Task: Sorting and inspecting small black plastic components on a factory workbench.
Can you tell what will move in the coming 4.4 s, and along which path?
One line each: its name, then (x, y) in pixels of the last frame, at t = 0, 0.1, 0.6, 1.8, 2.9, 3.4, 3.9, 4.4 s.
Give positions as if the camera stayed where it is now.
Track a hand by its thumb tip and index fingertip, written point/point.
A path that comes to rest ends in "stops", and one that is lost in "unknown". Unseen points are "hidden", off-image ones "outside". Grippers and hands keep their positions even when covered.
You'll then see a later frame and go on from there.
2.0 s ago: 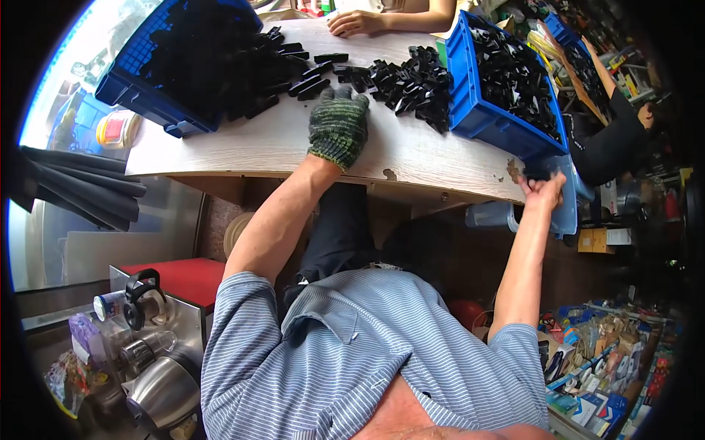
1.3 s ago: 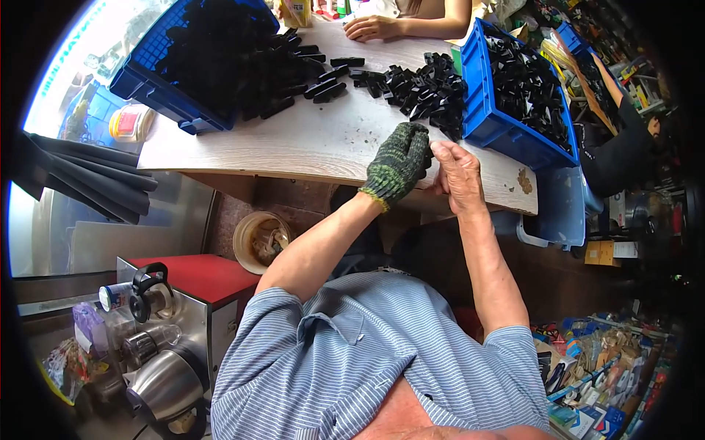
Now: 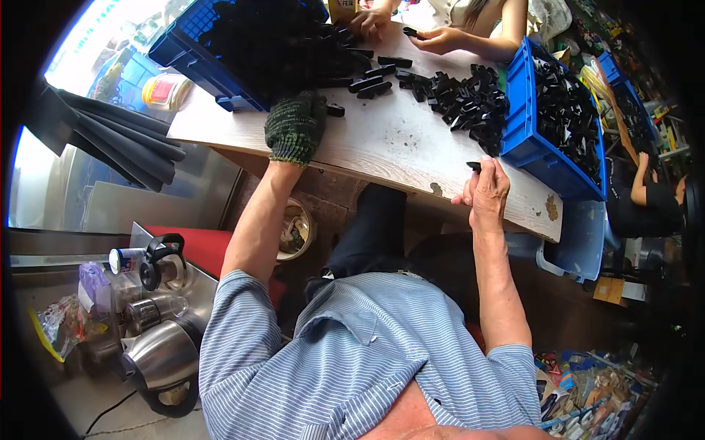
long black plastic piece: (332, 109) (334, 109) (348, 122) hidden hidden hidden hidden hidden
small black plastic clip: hidden hidden hidden hidden (465, 132) (482, 165) (492, 168) (493, 170)
left hand: (321, 101)/(312, 104) (321, 104)/(311, 107) (335, 120)/(328, 112) (477, 175)/(474, 161) (463, 136)/(456, 125) (488, 178)/(484, 157) (385, 94)/(374, 90) (429, 131)/(429, 111)
right hand: (486, 154)/(478, 170) (486, 154)/(478, 170) (486, 155)/(478, 170) (493, 162)/(487, 179) (544, 172)/(529, 172) (491, 158)/(480, 169) (502, 162)/(489, 176) (504, 164)/(490, 176)

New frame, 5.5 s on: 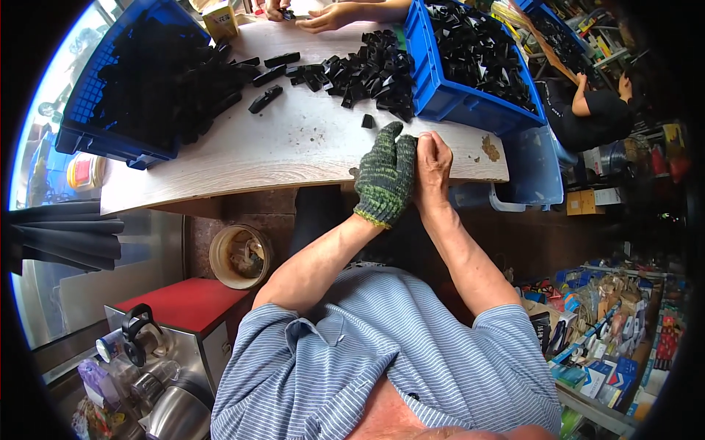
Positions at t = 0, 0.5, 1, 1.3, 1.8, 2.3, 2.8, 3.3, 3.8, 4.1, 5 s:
small black plastic clip: (368, 121) (385, 123) (403, 125) (410, 139) (419, 137) (420, 141) (415, 145) (440, 143) hidden hidden hidden
long black plastic piece: (266, 99) (266, 99) (266, 99) (266, 99) (275, 96) (415, 152) (410, 153) (432, 146) hidden hidden hidden
small black plastic clip: hidden hidden hidden hidden hidden hidden hidden hidden (329, 107) (334, 108) (351, 117)
left hand: (403, 155)/(402, 135) (363, 130)/(369, 116) (395, 127)/(395, 118) (401, 139)/(402, 129) (274, 102)/(264, 101) (397, 160)/(401, 147) (401, 148)/(401, 135) (333, 97)/(335, 89) (320, 105)/(324, 108) (326, 108)/(328, 110) (333, 115)/(330, 110)
right hand: (423, 134)/(421, 151) (510, 131)/(498, 146) (453, 120)/(438, 131) (418, 128)/(408, 146) (431, 126)/(425, 154) (435, 134)/(424, 146) (429, 139)/(424, 155) (456, 137)/(448, 154) (527, 144)/(517, 145) (468, 124)/(460, 133) (384, 111)/(385, 119)

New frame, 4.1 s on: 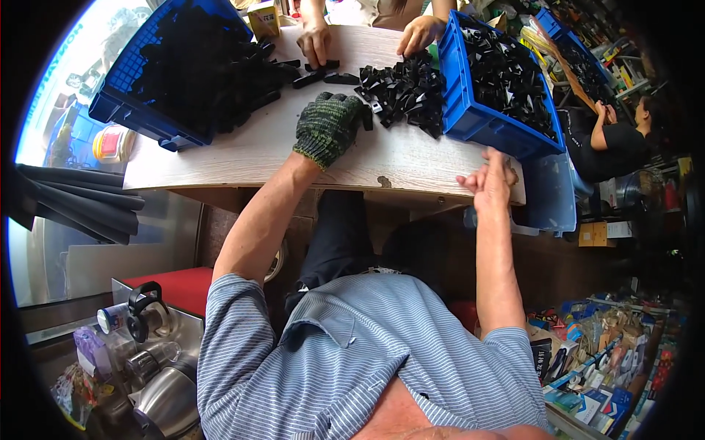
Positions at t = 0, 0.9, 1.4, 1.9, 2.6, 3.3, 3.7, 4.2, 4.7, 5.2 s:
small black plastic clip: (367, 119) (382, 129) (392, 135) (404, 138) (409, 137) (421, 143) (428, 146) hidden hidden hidden
long black plastic piece: (342, 79) (342, 79) (342, 79) (342, 93) (342, 116) (409, 145) (419, 149) hidden hidden hidden
small black plastic clip: hidden hidden hidden hidden (368, 123) (368, 123) (371, 117) (373, 110) (432, 137) (441, 156)
long black plastic piece: hidden hidden hidden hidden hidden hidden hidden (264, 100) (264, 100) (295, 109)
left hand: (359, 118)/(361, 120) (365, 125)/(362, 120) (392, 139)/(391, 125) (359, 77)/(346, 73) (336, 122)/(338, 113) (400, 156)/(400, 137) (381, 121)/(378, 111) (376, 115)/(369, 106) (430, 155)/(429, 126) (287, 123)/(275, 103)
right hand: (491, 146)/(482, 155) (413, 127)/(413, 134) (396, 131)/(394, 132) (411, 124)/(410, 144) (419, 126)/(414, 145) (426, 134)/(421, 149) (444, 137)/(436, 156) (565, 177)/(548, 182) (439, 146)/(431, 154) (450, 146)/(436, 166)

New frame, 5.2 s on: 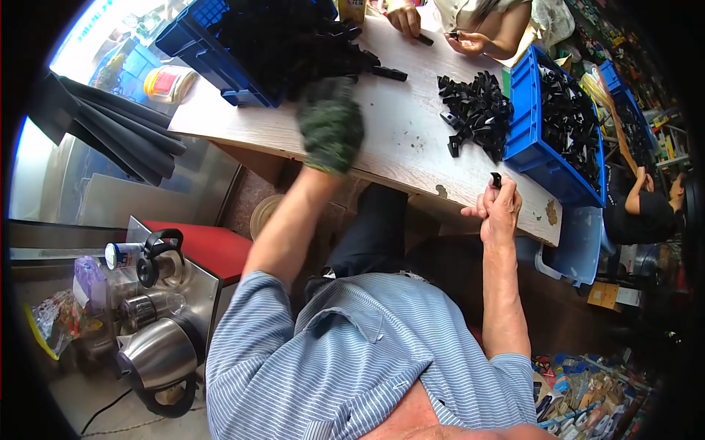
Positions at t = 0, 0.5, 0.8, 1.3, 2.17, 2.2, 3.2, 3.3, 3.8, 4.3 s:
small black plastic clip: (496, 179) (493, 178) (494, 178) (489, 179) (506, 188) (515, 189) hidden hidden hidden hidden
long black plastic piece: (368, 97) (398, 117) (416, 130) (479, 186) (497, 186) (507, 187) hidden hidden hidden hidden
long black plastic piece: hidden (338, 81) (338, 81) (338, 81) (338, 81) (338, 81) (338, 81) (338, 81) (365, 93) (376, 110)
left hand: (356, 109)/(349, 86) (384, 115)/(379, 107) (408, 132)/(410, 119) (466, 180)/(469, 173) (472, 153)/(465, 137) (467, 148)/(461, 135) (468, 172)/(469, 168) (475, 170)/(471, 165) (359, 100)/(356, 90) (364, 106)/(354, 104)
right hand: (505, 172)/(488, 187) (506, 171)/(489, 187) (502, 174)/(489, 181) (502, 175)/(487, 182) (516, 183)/(506, 195) (526, 184)/(515, 196) (484, 168)/(475, 171) (483, 166)/(475, 174) (497, 167)/(486, 185) (497, 167)/(485, 184)

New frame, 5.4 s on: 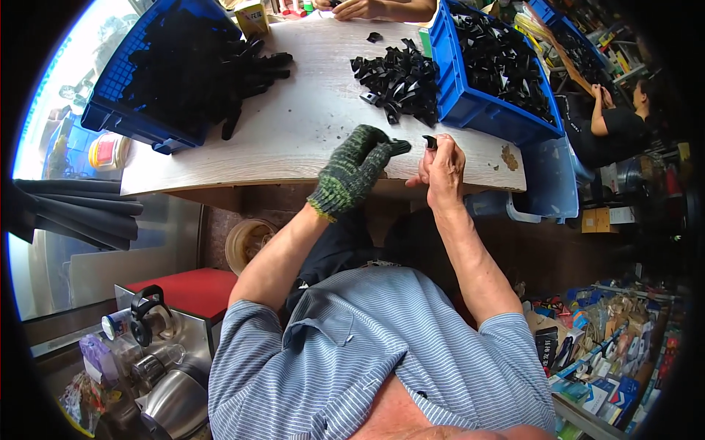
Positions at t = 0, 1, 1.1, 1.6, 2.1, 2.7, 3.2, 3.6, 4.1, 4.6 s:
long black plastic piece: (397, 146) (420, 151) (422, 152) hidden hidden hidden hidden hidden hidden hidden
small black plastic clip: (370, 98) (370, 98) (370, 98) (373, 95) (366, 99) (405, 132) stops
long black plastic piece: hidden hidden hidden (222, 138) (222, 138) (222, 138) (252, 137) (275, 137) (302, 138) (283, 120)
long black plastic piece: hidden hidden hidden (244, 129) (244, 129) (244, 129) (244, 129) (265, 127) (331, 129) (331, 129)
left hand: (390, 153)/(392, 144) (422, 157)/(424, 144) (403, 139)/(407, 123) (366, 107)/(368, 97) (363, 106)/(361, 101) (401, 125)/(400, 114) (234, 133)/(222, 125) (251, 131)/(248, 124) (302, 132)/(294, 125) (280, 130)/(276, 122)
right hand: (440, 133)/(431, 151) (440, 141)/(436, 157) (443, 140)/(437, 156) (522, 142)/(510, 158) (538, 144)/(526, 148) (408, 110)/(397, 125) (419, 115)/(412, 142) stops

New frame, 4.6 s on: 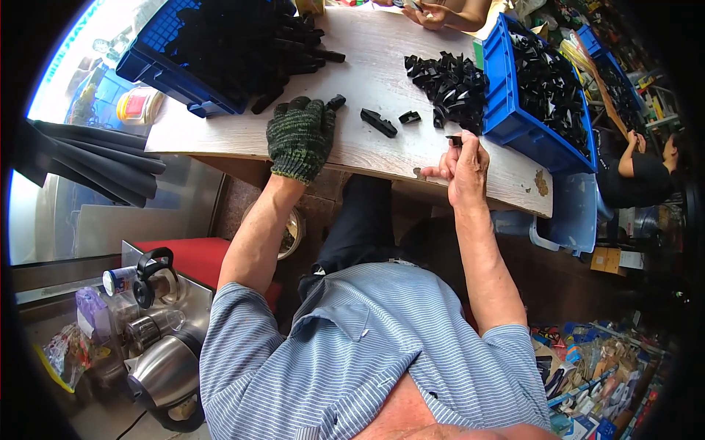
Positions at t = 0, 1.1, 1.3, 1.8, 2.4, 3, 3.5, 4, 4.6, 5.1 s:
small black plastic clip: (455, 140) (453, 144) (451, 144) (448, 146) (471, 153) hidden hidden hidden hidden hidden
long black plastic piece: (334, 103) (447, 150) (445, 150) (441, 151) (464, 154) hidden hidden hidden hidden hidden
long black plastic piece: (379, 122) (379, 122) (379, 122) (379, 122) (378, 130) (378, 138) (389, 121) (386, 123) (424, 144) (454, 163)
small black plastic clip: hidden hidden hidden hidden hidden hidden hidden (464, 140) (455, 151) (467, 149)
left hand: (326, 113)/(323, 104) (434, 150)/(436, 136) (445, 147)/(446, 131) (425, 143)/(426, 127) (412, 127)/(408, 109) (386, 135)/(374, 131) (385, 120)/(380, 100) (456, 147)/(460, 134) (418, 131)/(412, 115) (440, 164)/(441, 152)
right hand: (468, 128)/(453, 150) (464, 135)/(454, 148) (466, 135)/(457, 148) (462, 139)/(452, 151) (482, 144)/(473, 159) (551, 166)/(544, 171) (466, 133)/(469, 131) (467, 141)/(464, 148) (460, 141)/(454, 155) (478, 140)/(465, 153)

